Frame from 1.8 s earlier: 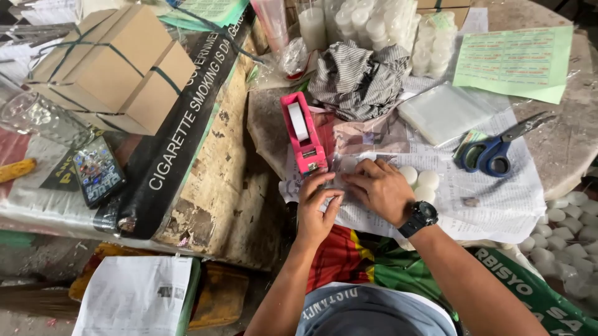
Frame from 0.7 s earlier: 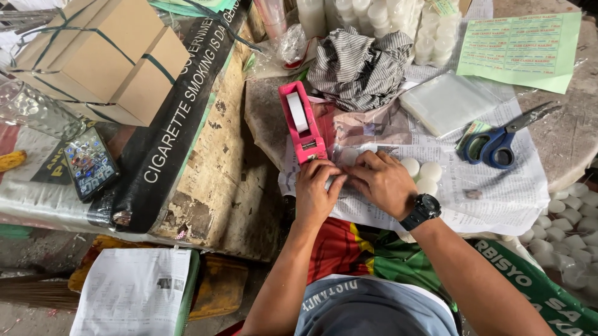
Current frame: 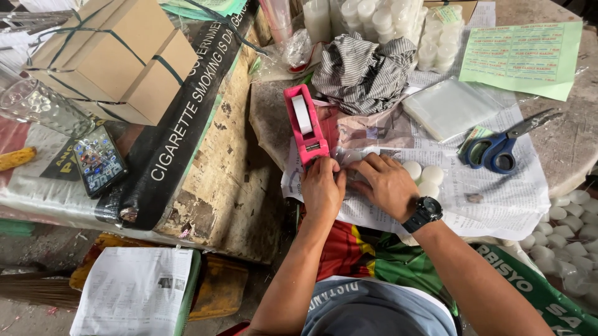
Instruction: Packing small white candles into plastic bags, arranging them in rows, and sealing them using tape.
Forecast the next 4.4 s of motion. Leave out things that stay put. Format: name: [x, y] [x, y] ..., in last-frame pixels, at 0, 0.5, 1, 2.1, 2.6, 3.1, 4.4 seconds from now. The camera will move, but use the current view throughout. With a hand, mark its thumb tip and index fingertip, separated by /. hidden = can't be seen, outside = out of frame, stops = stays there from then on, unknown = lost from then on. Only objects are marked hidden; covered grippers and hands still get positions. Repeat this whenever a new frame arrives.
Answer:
clear plastic bag of white candles: [387, 175] [387, 175] [388, 176] [385, 177] [383, 177] [371, 177] [371, 177]
left hand: [345, 173]/[336, 170] [342, 181]/[342, 168] [326, 170]/[304, 155] [352, 186]/[353, 178] [341, 183]/[345, 175] [297, 129]/[294, 135] [323, 182]/[327, 183]
right hand: [353, 183]/[354, 167] [353, 184]/[352, 170] [353, 184]/[350, 170] [411, 171]/[409, 148] [421, 201]/[416, 189] [318, 158]/[319, 137] [380, 139]/[373, 129]

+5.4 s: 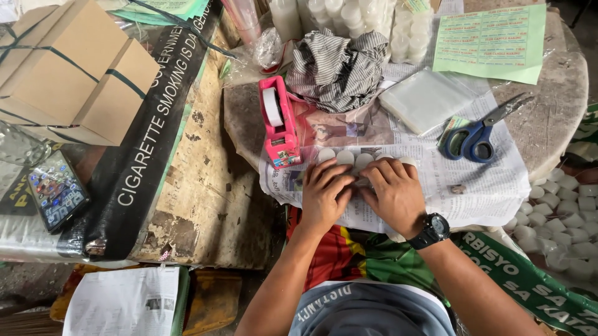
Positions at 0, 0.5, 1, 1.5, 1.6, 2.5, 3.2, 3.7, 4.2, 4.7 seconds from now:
left hand: [353, 185]/[353, 181] [354, 178]/[351, 178] [355, 175]/[348, 169] [358, 191]/[357, 170] [360, 191]/[357, 169] [349, 173]/[342, 156] [381, 177]/[378, 148] [365, 221]/[363, 209] [355, 213]/[352, 205] [360, 213]/[357, 215]
right hand: [364, 188]/[366, 176] [363, 191]/[367, 178] [371, 187]/[369, 168] [370, 190]/[364, 166] [370, 189]/[363, 167] [391, 223]/[406, 184] [376, 243]/[382, 213] [391, 230]/[388, 205] [380, 239]/[388, 210] [374, 221]/[369, 211]

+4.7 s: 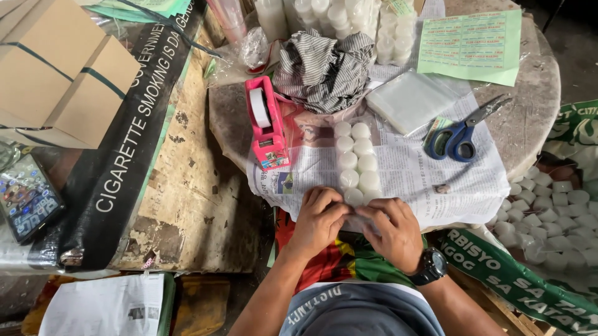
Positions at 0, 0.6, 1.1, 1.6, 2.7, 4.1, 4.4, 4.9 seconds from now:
right hand: [363, 218]/[357, 209] [357, 218]/[362, 216] [382, 218]/[381, 211] [364, 223]/[361, 210] [369, 211]/[365, 208] [364, 216]/[361, 210] [365, 219]/[365, 216] [365, 206]/[368, 201]

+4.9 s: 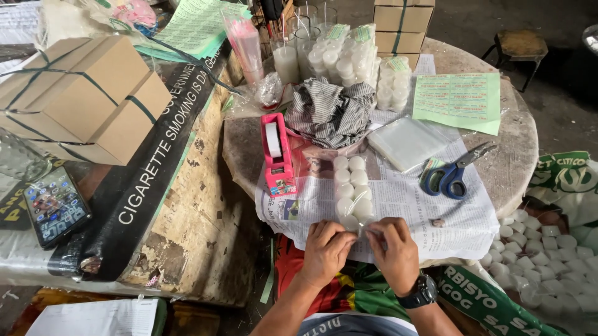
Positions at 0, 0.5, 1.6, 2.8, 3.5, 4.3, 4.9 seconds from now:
left hand: [354, 237]/[354, 237] [352, 239]/[351, 239] [354, 233]/[347, 235] [358, 232]/[350, 234] [359, 226]/[352, 228] [353, 235]/[356, 224] [268, 180]/[258, 171]
right hand: [369, 232]/[372, 227] [364, 240]/[362, 239] [362, 231]/[361, 232] [370, 237]/[367, 234] [367, 244]/[364, 234] [370, 242]/[363, 230] [367, 237]/[361, 228]

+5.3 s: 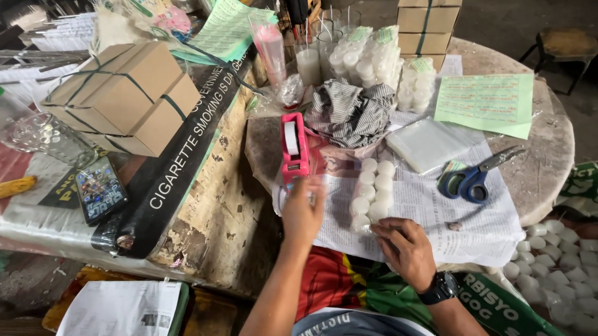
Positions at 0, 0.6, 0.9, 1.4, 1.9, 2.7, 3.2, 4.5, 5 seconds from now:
clear plastic bag of white candles: [373, 194] [374, 193] [369, 191] [365, 190] [365, 191] [361, 191] stops
left hand: [322, 186]/[319, 183] [367, 220]/[350, 198] [386, 227]/[357, 190] [352, 194]/[338, 171] [359, 204]/[351, 179] [369, 232]/[367, 232] [312, 194]/[310, 191] [296, 178]/[296, 178] [282, 187]/[280, 190]

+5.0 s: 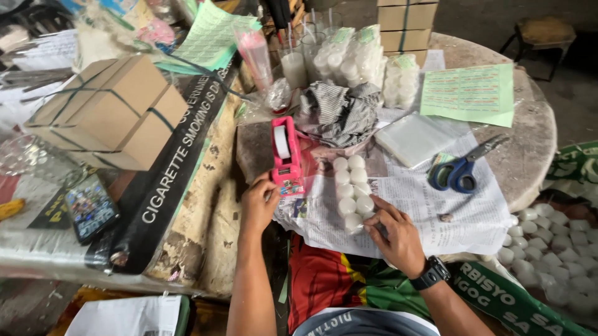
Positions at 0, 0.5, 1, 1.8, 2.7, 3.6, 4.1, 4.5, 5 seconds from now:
left hand: [276, 190]/[274, 193] [356, 233]/[365, 229] [370, 230]/[373, 224] [373, 226]/[370, 225] [363, 220]/[354, 218] [360, 234]/[359, 217] [348, 231]/[339, 211] [369, 236]/[341, 202] [359, 234]/[340, 203]
right hand: [367, 227]/[368, 225] [369, 229]/[370, 226] [372, 227]/[376, 224] [370, 234]/[375, 225] [375, 229]/[374, 229] [375, 234]/[364, 213] [365, 234]/[361, 206] [367, 227]/[376, 191] [366, 230]/[373, 192]

